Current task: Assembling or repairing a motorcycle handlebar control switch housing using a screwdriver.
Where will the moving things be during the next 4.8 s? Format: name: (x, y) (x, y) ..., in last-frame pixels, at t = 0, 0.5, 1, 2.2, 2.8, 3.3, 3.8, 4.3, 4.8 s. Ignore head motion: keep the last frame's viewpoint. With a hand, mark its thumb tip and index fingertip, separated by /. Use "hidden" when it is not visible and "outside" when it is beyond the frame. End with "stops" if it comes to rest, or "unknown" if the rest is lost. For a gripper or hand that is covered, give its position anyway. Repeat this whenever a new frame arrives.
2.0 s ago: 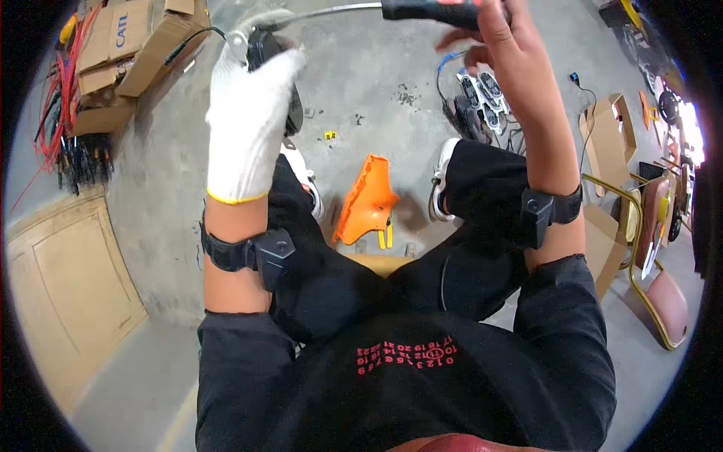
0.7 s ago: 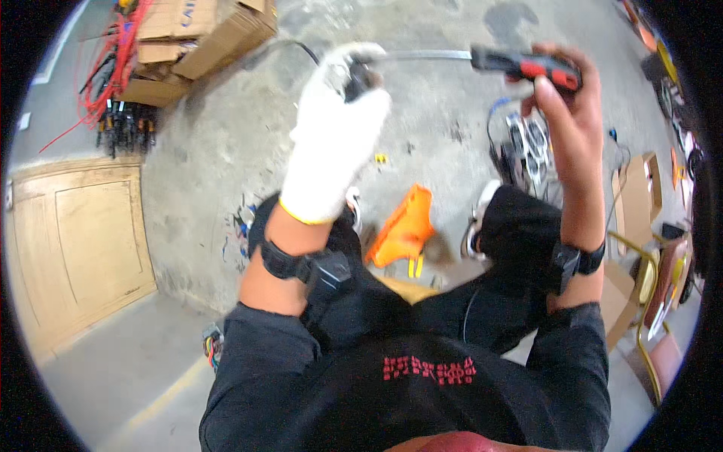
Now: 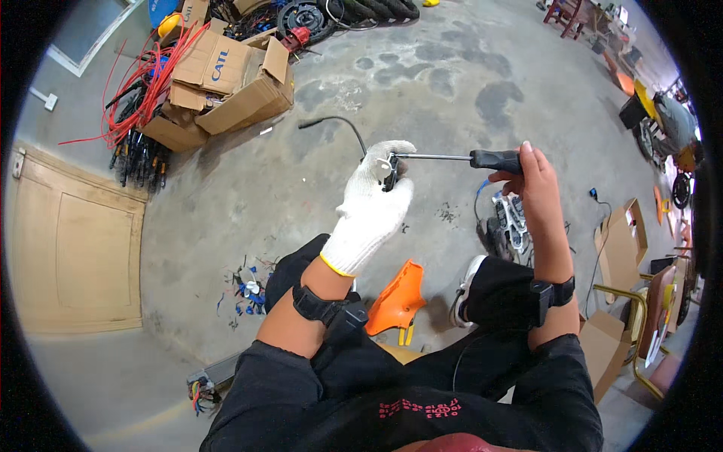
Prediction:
black oval housing with metal bracket and cable: (390, 176) (402, 194) (376, 186) (347, 175) (367, 165) (390, 150) (420, 164) (431, 176) (433, 170)
screwdriver with black and red handle: (474, 158) (508, 188) (476, 231) hidden hidden (477, 190) (473, 225) (484, 179) (492, 198)
left hand: (407, 184)/(411, 155) (408, 154)/(408, 146) (344, 137)/(357, 140) (313, 140)/(331, 143) (324, 132)/(361, 126) (346, 114)/(379, 97) (388, 108)/(424, 110) (429, 121)/(447, 125) (419, 127)/(446, 133)
right hand: (526, 142)/(511, 153) (535, 158)/(530, 161) (468, 209)/(469, 212) (454, 229)/(459, 233) (456, 225)/(454, 228) (469, 147)/(472, 146) (466, 169)/(465, 163) (457, 165)/(458, 152) (483, 146)/(480, 142)

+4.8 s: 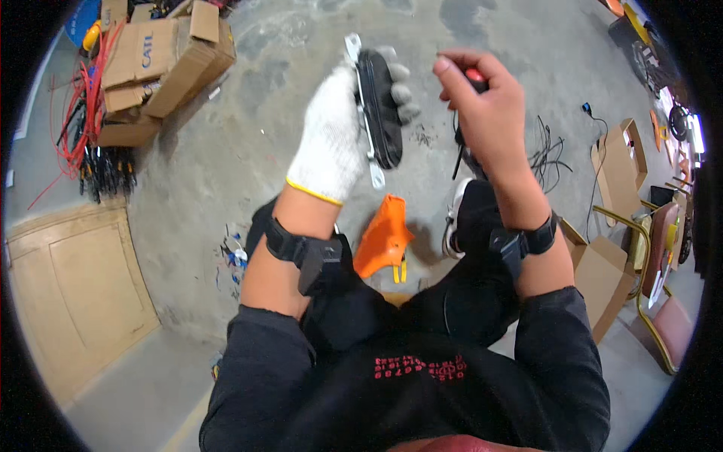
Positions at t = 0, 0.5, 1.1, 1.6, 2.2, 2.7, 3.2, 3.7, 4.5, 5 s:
black oval housing with metal bracket and cable: (378, 108) (332, 115) (287, 151) (309, 151) (286, 143) (256, 138) (260, 136) (315, 119) (370, 169) (382, 168)
screwdriver with black and red handle: (461, 136) (461, 178) hidden hidden hidden hidden hidden (412, 140) (440, 162) (454, 147)
orange plastic fairing panel: (384, 238) (384, 238) (389, 236) (399, 242) (389, 247) stops
left hand: (348, 58)/(387, 58) (287, 61)/(316, 67) (242, 115)/(265, 114) (238, 122)/(262, 121) (222, 132)/(246, 126) (210, 135)/(232, 127) (214, 116)/(238, 103) (277, 83)/(305, 62) (379, 102)/(403, 132) (389, 99)/(409, 131)
right hand: (440, 69)/(437, 63) (400, 126)/(408, 121) (407, 216)/(412, 216) (421, 237)/(427, 234) (383, 192)/(387, 190) (390, 197)/(393, 196) (385, 190)/(392, 185) (379, 61)/(380, 70) (401, 152)/(400, 143) (411, 140)/(410, 127)

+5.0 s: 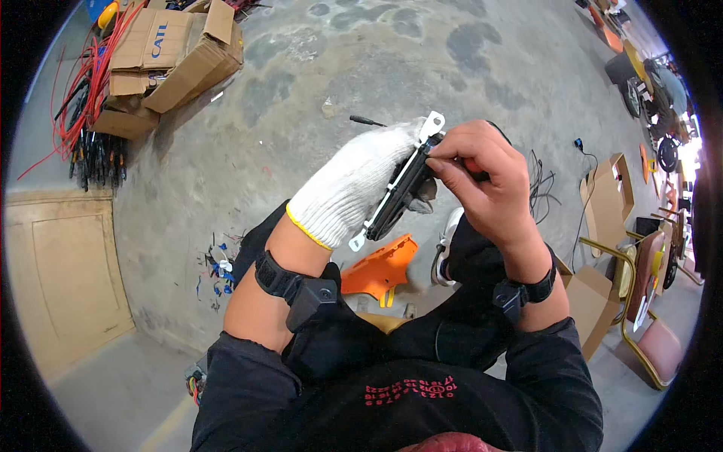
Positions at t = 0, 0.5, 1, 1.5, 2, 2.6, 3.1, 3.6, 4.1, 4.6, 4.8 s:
black oval housing with metal bracket and cable: (401, 189) (396, 194) (401, 195) (402, 189) (401, 183) (384, 166) (378, 164) (382, 168) (383, 167) (367, 155) (356, 139)
screwdriver with black and red handle: (477, 173) (467, 168) (468, 170) (467, 160) (468, 198) (465, 142) (490, 109) (485, 111) (482, 112) (460, 110) (457, 100)
left hand: (416, 121)/(430, 154) (421, 130)/(430, 157) (427, 136)/(434, 154) (410, 120)/(429, 143) (397, 118)/(417, 142) (361, 102)/(394, 120) (349, 108)/(384, 117) (355, 107)/(387, 121) (356, 110)/(384, 124) (338, 92)/(360, 99) (325, 81)/(342, 86)
right hand: (435, 163)/(438, 150) (428, 170)/(435, 160) (433, 170)/(440, 160) (429, 155)/(438, 150) (436, 145)/(441, 148) (537, 106)/(527, 89) (544, 95)/(551, 88) (537, 94)/(544, 87) (534, 94)/(542, 88) (515, 92)/(501, 93) (524, 88)/(504, 76)

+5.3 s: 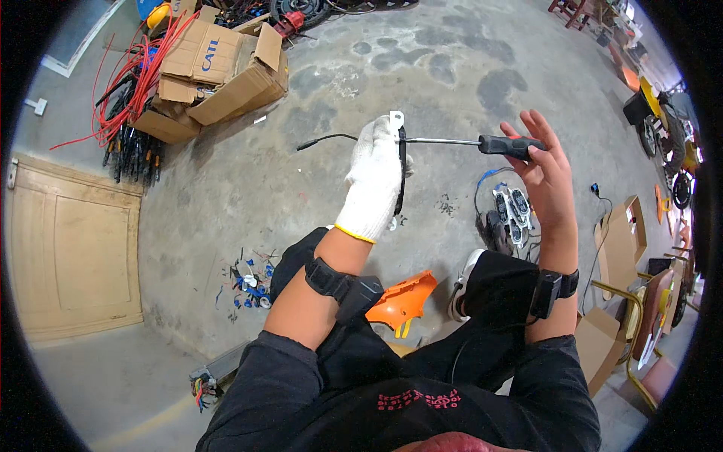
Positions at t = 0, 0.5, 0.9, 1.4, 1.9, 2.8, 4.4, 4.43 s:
black oval housing with metal bracket and cable: (401, 171) (401, 176) (404, 180) (402, 181) (398, 187) (385, 196) (401, 172) (402, 172)
screwdriver with black and red handle: (485, 144) (489, 149) (490, 154) (486, 156) (483, 157) (474, 170) (481, 137) (481, 140)
left hand: (385, 118)/(396, 128) (383, 124)/(395, 134) (386, 130)/(400, 139) (385, 130)/(399, 137) (382, 128)/(400, 135) (374, 138)/(393, 153) (375, 119)/(397, 135) (379, 119)/(401, 135)
right hand: (544, 138)/(530, 115) (550, 151)/(540, 123) (559, 144)/(537, 129) (555, 147)/(530, 132) (544, 145)/(527, 131) (532, 163)/(514, 166) (522, 134)/(516, 118) (523, 135)/(518, 124)

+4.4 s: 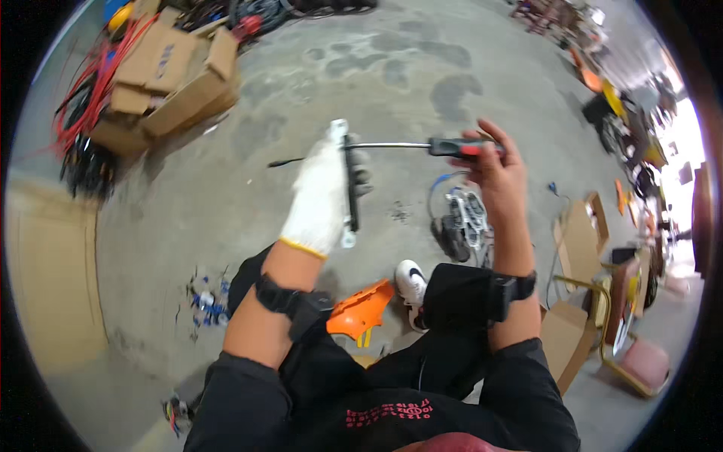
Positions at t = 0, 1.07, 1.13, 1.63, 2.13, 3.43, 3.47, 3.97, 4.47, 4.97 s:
black oval housing with metal bracket and cable: (350, 183) (364, 198) (365, 197) (363, 200) (364, 205) (330, 206) (329, 207) (330, 206) (333, 214) (338, 207)
screwdriver with black and red handle: (434, 147) (457, 169) (460, 170) (457, 171) (448, 178) (429, 178) (428, 179) (424, 173) (434, 179) (436, 171)
left hand: (326, 129)/(348, 144) (353, 140)/(375, 156) (354, 139)/(375, 154) (352, 139)/(376, 155) (352, 138)/(370, 151) (310, 139)/(336, 153) (309, 140)/(334, 152) (305, 139)/(333, 152) (315, 147)/(342, 161) (313, 138)/(346, 155)
right hand: (479, 140)/(473, 129) (516, 168)/(512, 142) (514, 176)/(516, 143) (502, 176)/(498, 163) (494, 167)/(480, 172) (474, 188)/(473, 168) (473, 190)/(473, 170) (480, 172)/(473, 156) (487, 185)/(484, 167) (483, 184)/(491, 150)

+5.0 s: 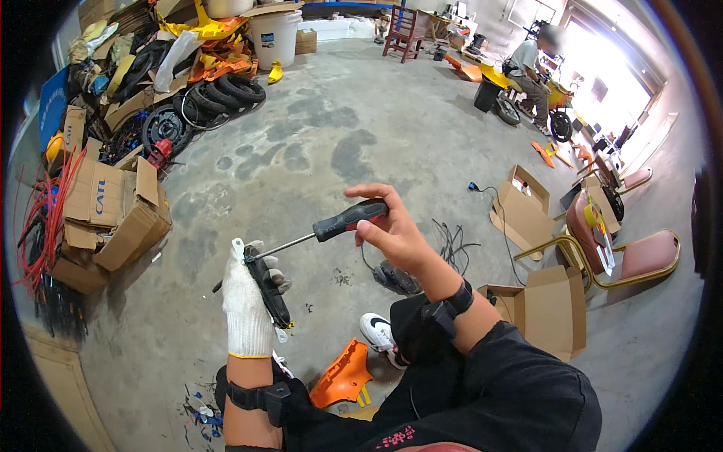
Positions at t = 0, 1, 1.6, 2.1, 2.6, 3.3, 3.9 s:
black oval housing with metal bracket and cable: (267, 287) (277, 294) (269, 304) (269, 302) (271, 304) (292, 282) (249, 300)
screwdriver with black and red handle: (321, 231) (336, 238) (331, 253) (330, 250) (331, 247) (392, 230) hidden
left hand: (229, 241)/(259, 246) (242, 245)/(269, 250) (233, 258)/(260, 261) (233, 255)/(259, 255) (235, 255)/(263, 260) (264, 241)/(286, 256) (212, 267)/(242, 262)
right hand: (360, 223)/(359, 194) (375, 212)/(371, 202) (372, 248)/(372, 222) (369, 226)/(368, 232) (370, 227)/(367, 215) (401, 191)/(396, 193) (363, 289)/(368, 289)

